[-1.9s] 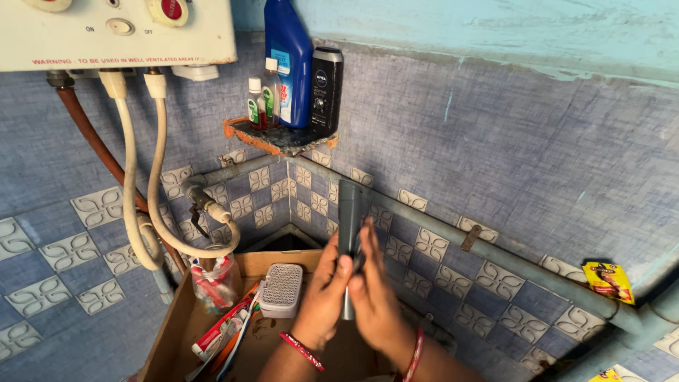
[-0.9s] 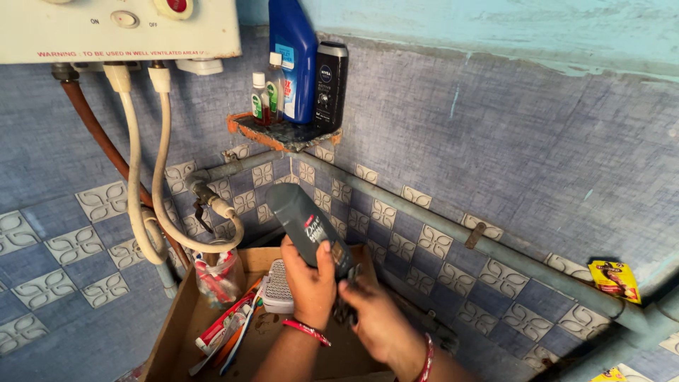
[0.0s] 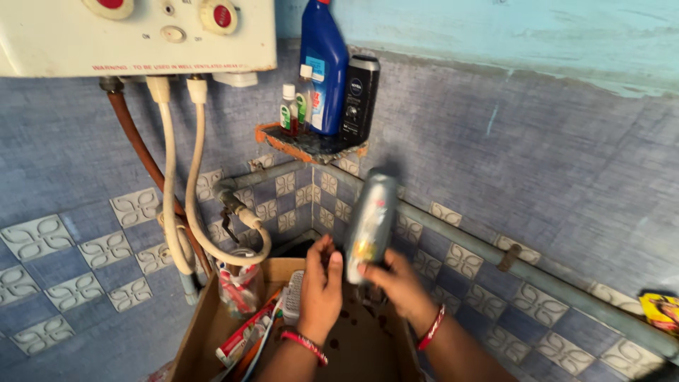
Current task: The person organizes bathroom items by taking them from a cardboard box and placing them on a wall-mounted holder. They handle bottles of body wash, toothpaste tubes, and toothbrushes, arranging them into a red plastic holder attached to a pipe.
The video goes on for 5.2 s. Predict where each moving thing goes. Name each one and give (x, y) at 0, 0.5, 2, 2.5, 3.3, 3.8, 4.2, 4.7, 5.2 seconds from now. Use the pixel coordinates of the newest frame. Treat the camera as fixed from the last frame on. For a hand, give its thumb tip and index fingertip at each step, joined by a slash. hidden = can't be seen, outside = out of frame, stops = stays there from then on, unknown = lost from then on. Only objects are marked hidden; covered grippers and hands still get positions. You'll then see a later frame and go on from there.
grey Dove body wash bottle: (371, 225) (360, 105) (341, 101) stops
small dark cloth: (371, 291) (360, 176) (368, 197) (356, 284) (354, 296) (352, 310) (363, 320) (351, 317) (352, 306)
blue and white toothbrush: (267, 334) (267, 334) (267, 334) (267, 334) (267, 334) (267, 334) (267, 334) (267, 334) (272, 290)
left hand: (337, 256)/(330, 239) (329, 278)/(324, 263) (328, 284)/(323, 269) (304, 306)/(292, 290) (346, 284)/(354, 288) (345, 309)/(339, 301) (266, 311)/(266, 304) (270, 330)/(266, 319) (269, 304)/(262, 293)
right hand: (361, 267)/(359, 253) (342, 144)/(350, 140) (359, 169)/(372, 176) (359, 274)/(363, 262) (353, 300)/(351, 282) (353, 312)/(345, 299) (361, 310)/(357, 306) (352, 313)/(347, 305) (350, 302)/(347, 290)

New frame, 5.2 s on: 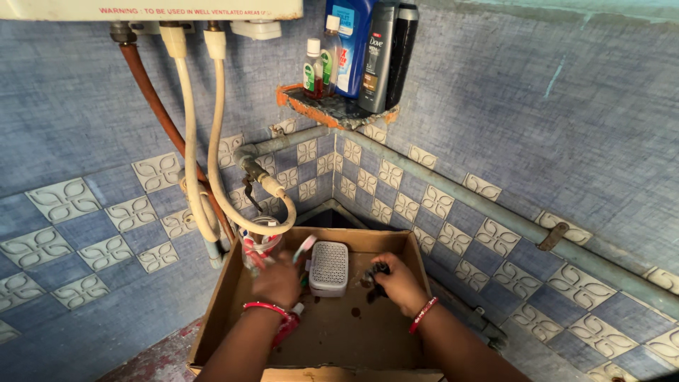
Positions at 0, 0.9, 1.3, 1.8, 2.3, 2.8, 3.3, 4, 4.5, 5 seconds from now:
small dark cloth: (377, 279) (385, 251) (376, 257) (395, 301) (429, 261) (519, 263) outside hidden hidden hidden
blue and white toothbrush: (296, 261) (403, 248) (383, 249) (381, 245) (419, 248) (534, 241) outside hidden hidden hidden
left hand: (294, 275)/(287, 264) (368, 278)/(363, 277) (363, 256)/(355, 243) (372, 226)/(376, 218) (409, 227)/(415, 219) (522, 248)/(519, 230) outside outside outside outside
right hand: (375, 276)/(372, 263) (394, 232)/(385, 234) (369, 258)/(368, 253) (378, 291)/(380, 289) (414, 264)/(413, 256) (490, 260)/(489, 254) outside unknown

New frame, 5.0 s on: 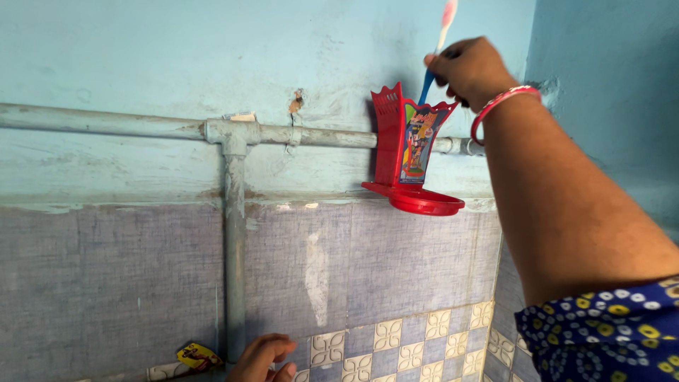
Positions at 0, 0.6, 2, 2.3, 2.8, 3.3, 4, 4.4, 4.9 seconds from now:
small dark cloth: (451, 58) (452, 58) outside outside outside outside hidden hidden outside
blue and white toothbrush: (436, 53) (412, 100) hidden hidden hidden hidden hidden hidden hidden
left hand: (292, 361)/(292, 344) (287, 370)/(285, 355) outside outside unknown
right hand: (427, 58)/(436, 74) (431, 53)/(441, 60) outside outside outside outside outside outside outside

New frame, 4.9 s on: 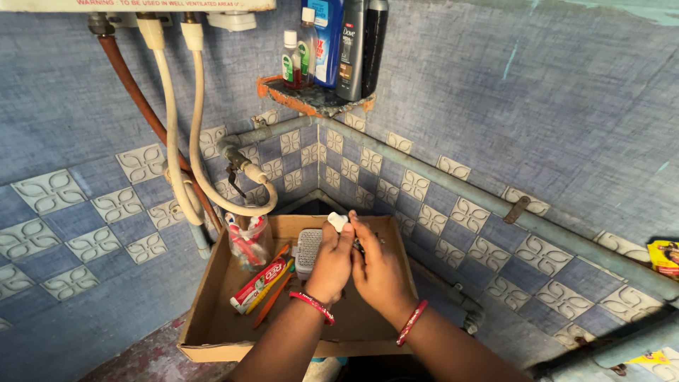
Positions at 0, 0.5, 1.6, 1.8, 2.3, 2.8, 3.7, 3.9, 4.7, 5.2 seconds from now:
small dark cloth: (358, 245) (369, 227) hidden hidden hidden (380, 258) (376, 234) (376, 230) (394, 244) (404, 251)
Colgate Sensitive toothpaste tube: (345, 230) (356, 235) (363, 233) (367, 229) (361, 223) (350, 229) (350, 218) (359, 204) (350, 207) (345, 205)
left hand: (347, 226)/(350, 221) (357, 230)/(362, 228) (350, 216)/(378, 210) (350, 213)/(382, 207) (331, 206)/(357, 201) (310, 198)/(335, 196) (339, 200)/(358, 198) (351, 202)/(374, 198) (330, 195)/(352, 175) (314, 183)/(336, 162)
right hand: (356, 246)/(354, 212) (365, 233)/(365, 214) (370, 233)/(368, 203) (372, 224)/(371, 193) (369, 236)/(378, 201) (369, 242)/(365, 227) (365, 236)/(363, 226) (355, 230)/(362, 213) (365, 224)/(373, 197) (406, 217)/(394, 225)

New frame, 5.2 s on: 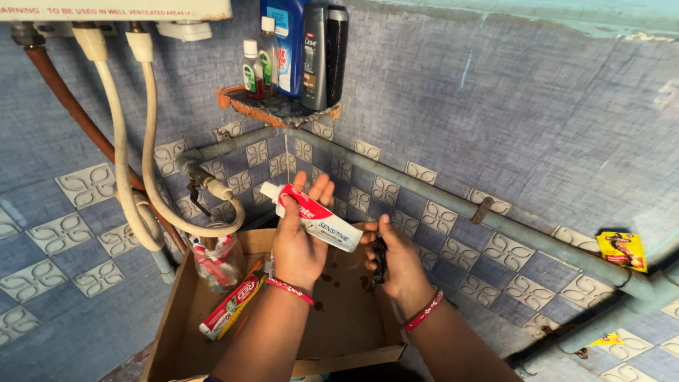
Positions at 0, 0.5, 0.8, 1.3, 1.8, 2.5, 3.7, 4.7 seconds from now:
small dark cloth: (378, 258) (391, 259) (420, 236) (522, 263) (632, 303) outside hidden hidden
Colgate Sensitive toothpaste tube: (314, 218) (338, 229) (382, 235) (487, 243) (584, 268) outside hidden hidden
left hand: (283, 196)/(305, 173) (319, 199)/(332, 192) (375, 209)/(384, 207) (477, 239)/(480, 238) (569, 271)/(566, 262) (646, 300)/(644, 289) (657, 336)/(659, 329) (642, 328)/(644, 321)
right hand: (378, 223)/(367, 232) (371, 250)/(369, 242) (399, 238)/(401, 232) (499, 238)/(495, 234) (605, 265)/(597, 259) outside unknown

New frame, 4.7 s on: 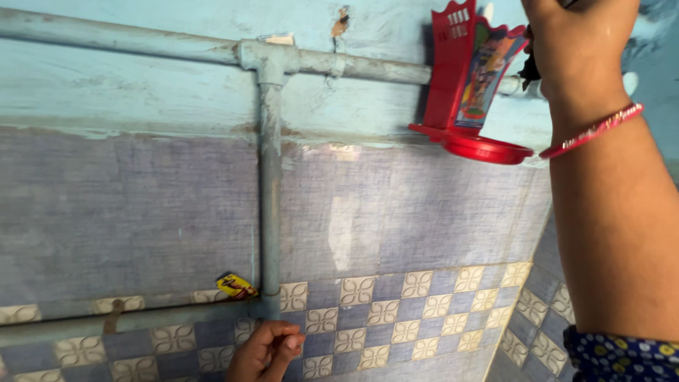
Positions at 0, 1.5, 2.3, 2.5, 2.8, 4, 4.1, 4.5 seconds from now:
small dark cloth: (529, 66) outside hidden hidden hidden hidden hidden outside
left hand: (293, 340)/(295, 332) outside outside outside outside outside outside outside

